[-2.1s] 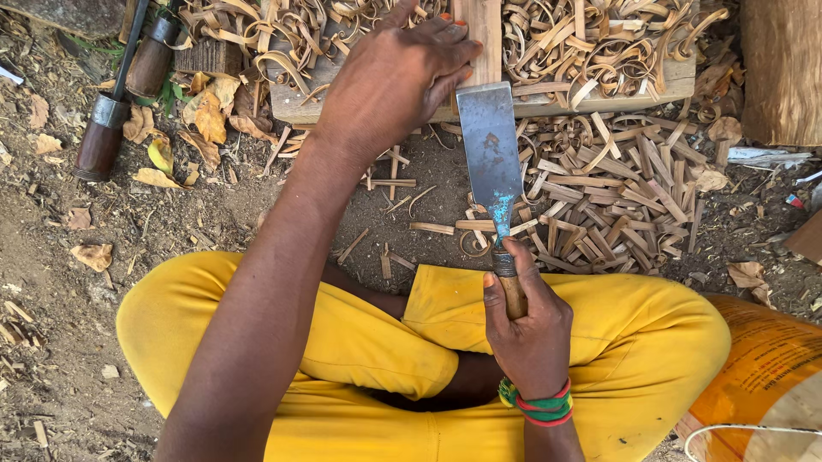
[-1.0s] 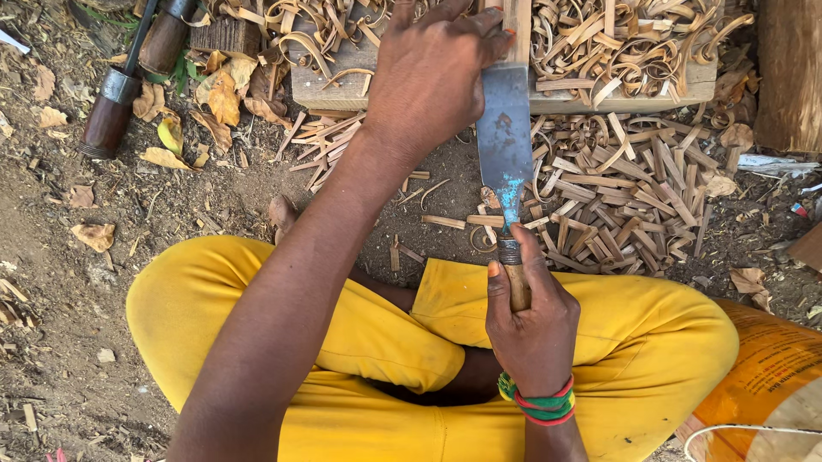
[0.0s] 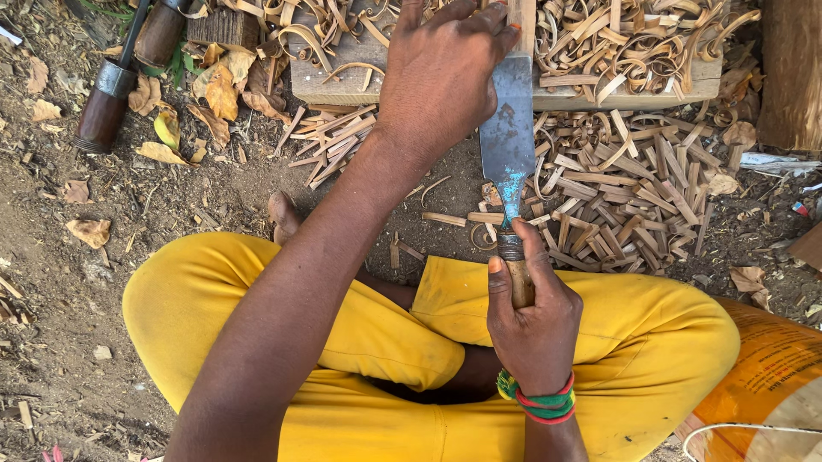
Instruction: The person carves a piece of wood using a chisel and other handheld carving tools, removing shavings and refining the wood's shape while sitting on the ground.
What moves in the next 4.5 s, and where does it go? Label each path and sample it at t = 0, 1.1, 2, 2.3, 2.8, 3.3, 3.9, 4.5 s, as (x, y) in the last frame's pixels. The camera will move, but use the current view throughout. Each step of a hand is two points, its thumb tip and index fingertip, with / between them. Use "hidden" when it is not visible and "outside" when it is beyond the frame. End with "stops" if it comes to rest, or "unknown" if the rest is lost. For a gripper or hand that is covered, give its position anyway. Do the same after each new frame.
wide flat chisel with wooden handle: (510, 177) (506, 143) (561, 192) (557, 171) (615, 140) (554, 185) (537, 185) (530, 185)
thin wooden strip: (514, 26) (514, 9) (515, 0) (510, 2) (508, 8) (509, 13) stops
left hand: (464, 64)/(505, 36) (506, 125)/(516, 80) (480, 65)/(524, 35) (478, 67)/(509, 44) (477, 63)/(508, 36) (489, 66)/(491, 46) (497, 63)/(503, 41) (466, 64)/(507, 40)
right hand: (494, 257)/(516, 221) (484, 228)/(512, 190) (531, 258)/(554, 221) (532, 241)/(558, 206) (585, 212)/(617, 172) (529, 262)/(553, 232) (511, 264)/(542, 226) (509, 265)/(537, 229)

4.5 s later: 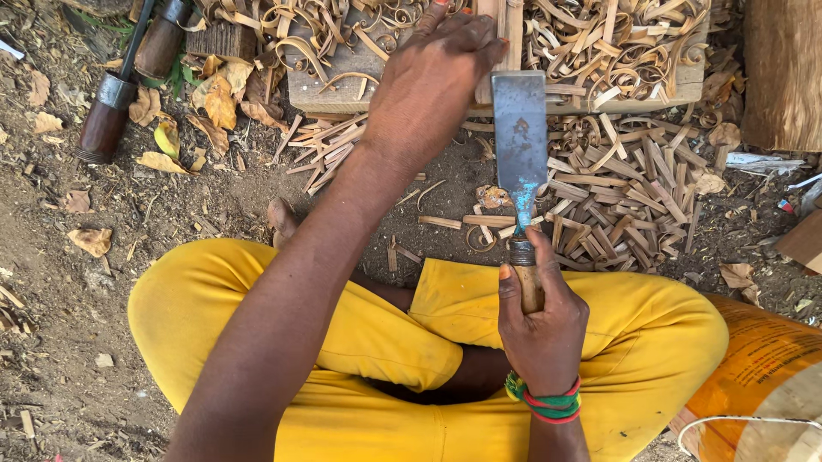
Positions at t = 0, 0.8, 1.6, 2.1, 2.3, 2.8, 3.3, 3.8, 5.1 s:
wide flat chisel with wooden handle: (523, 187) (508, 181) (524, 177) (507, 181) (507, 179) (499, 106) (601, 192) (529, 189) (504, 115)
left hand: (459, 71)/(498, 48) (468, 76)/(499, 43) (466, 80)/(496, 44) (496, 159)/(496, 151) (509, 163)/(510, 140) (505, 72)/(512, 59) (442, 36)/outside (470, 68)/(504, 41) (506, 82)/(508, 45)
right hand: (504, 266)/(530, 231) (493, 263)/(519, 226) (517, 249)/(536, 218) (495, 256)/(513, 214) (493, 261)/(520, 220) (482, 183)/(503, 125) (561, 254)/(589, 212) (508, 265)/(531, 232) (482, 195)/(503, 143)

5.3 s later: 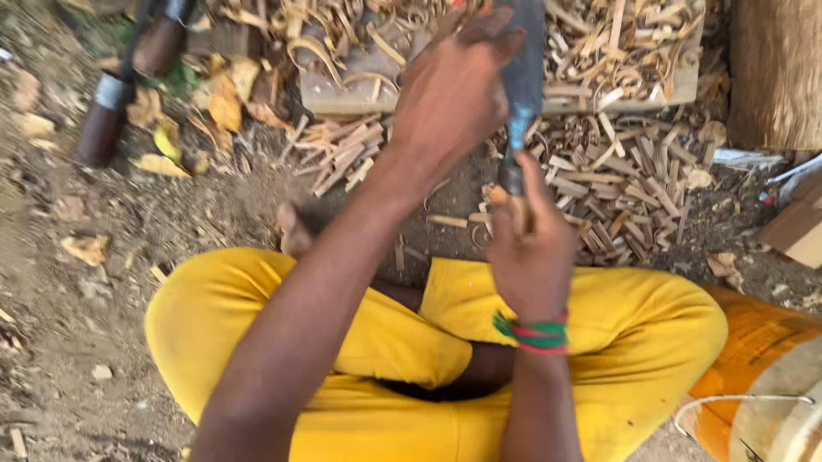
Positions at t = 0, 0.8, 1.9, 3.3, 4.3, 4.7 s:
wide flat chisel with wooden handle: (520, 113) (526, 179) (603, 161) (524, 187) (511, 180) (511, 180)
left hand: (486, 71)/(513, 30) (479, 71)/(511, 54) (484, 61)/(517, 23) (458, 73)/(499, 51) stops
right hand: (499, 201)/(520, 151) (514, 256)/(532, 217) (568, 219)/(586, 183) (503, 261)/(526, 226) (494, 260)/(517, 224) (495, 260)/(515, 225)

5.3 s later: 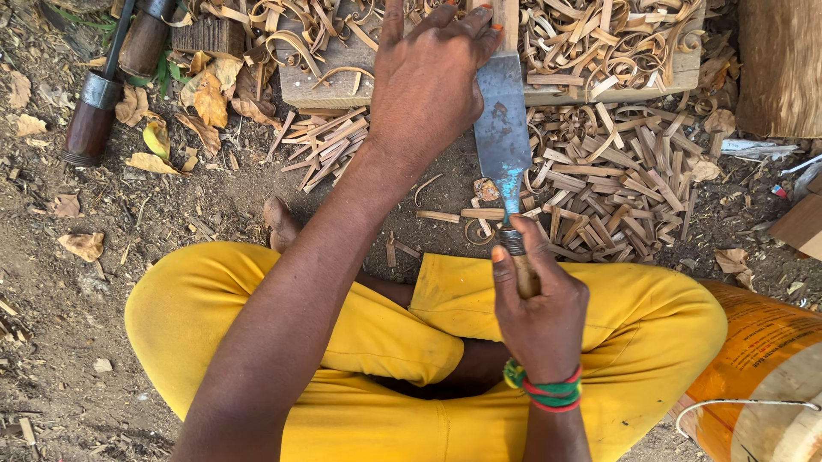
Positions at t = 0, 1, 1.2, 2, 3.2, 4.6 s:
wide flat chisel with wooden handle: (509, 173) (520, 159) (513, 167) (502, 140) (523, 175) (502, 173)
thin wooden strip: (497, 18) (494, 7) (497, 7) outside (499, 5) (501, 11)
left hand: (448, 69)/(493, 43) (452, 62)/(489, 28) (457, 61)/(493, 30) (497, 114)/(497, 98) (476, 65)/(498, 24) (457, 58)/(498, 24)
right hand: (497, 248)/(517, 219) (518, 235)/(530, 205) (506, 245)/(524, 210) (488, 226)/(503, 186) (514, 250)/(532, 212) (498, 246)/(509, 217)

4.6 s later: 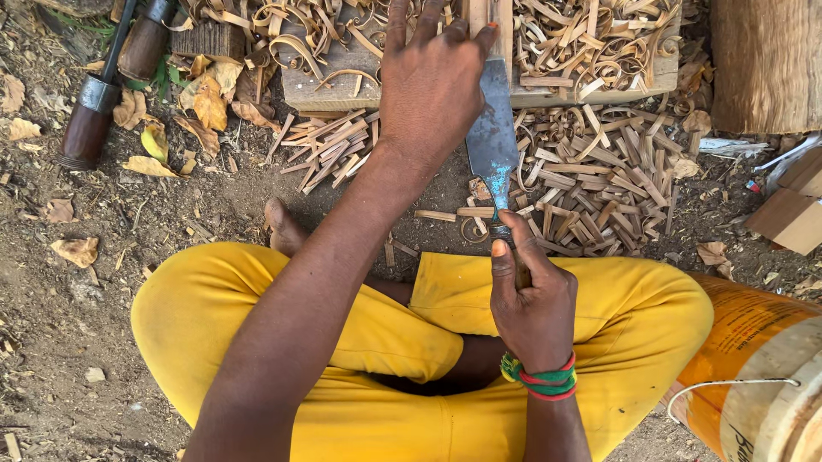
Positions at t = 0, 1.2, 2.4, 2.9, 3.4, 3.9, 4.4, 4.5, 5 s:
wide flat chisel with wooden handle: (497, 172) (483, 102) (510, 178) (515, 182) (514, 175) (507, 153) (500, 111) (501, 110) (536, 183)
thin wooden strip: (492, 18) hidden (471, 13) (488, 18) stops
left hand: (450, 63)/(489, 31) (490, 72)/(502, 36) (472, 66)/(483, 50) (463, 55)/(486, 42) (454, 60)/(487, 35) (454, 86)/(492, 59) (484, 77)/(485, 59) (485, 73)/(491, 52) (463, 58)/(499, 28)
right hand: (495, 242)/(505, 214) (475, 172)/(492, 137) (497, 248)/(512, 212) (498, 250)/(520, 216) (499, 249)/(521, 213) (494, 230)/(509, 188) (486, 190)/(502, 140) (484, 183)/(498, 136) (521, 255)/(539, 218)

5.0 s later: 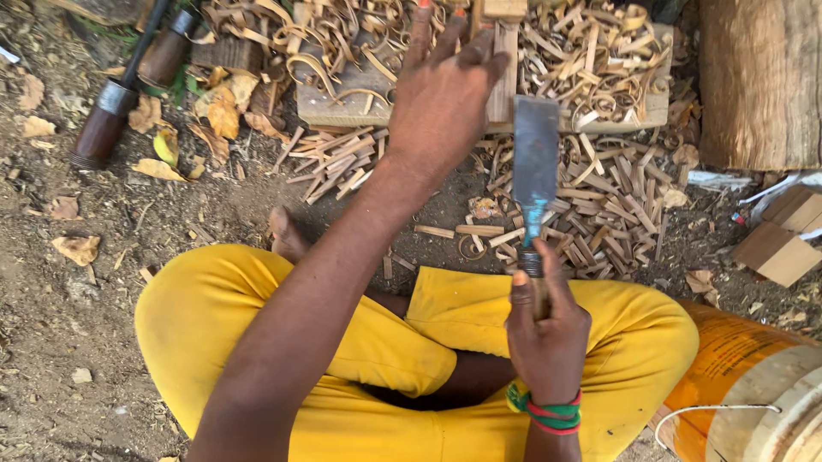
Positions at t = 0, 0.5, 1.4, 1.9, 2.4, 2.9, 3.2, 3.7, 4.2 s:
wide flat chisel with wooden handle: (533, 205) (508, 191) (494, 129) (545, 224) (536, 208) (521, 199) stops
thin wooden strip: (498, 46) (496, 47) (499, 45) (500, 44) (497, 52) (494, 61) (481, 97) hidden hidden
left hand: (468, 84)/(503, 58) (462, 90)/(496, 64) (460, 90)/(493, 42) (492, 93)/(503, 66) (473, 77)/(501, 61) (473, 88)/(488, 59) (474, 111)/(487, 91) (335, 167)/(343, 163) (345, 151)/(354, 136)
right hand: (517, 273)/(534, 239) (496, 260)/(512, 223) (477, 198)/(494, 155) (523, 280)/(540, 247) (516, 270)/(534, 241) (503, 262)/(523, 234) (501, 259)/(523, 231) stops

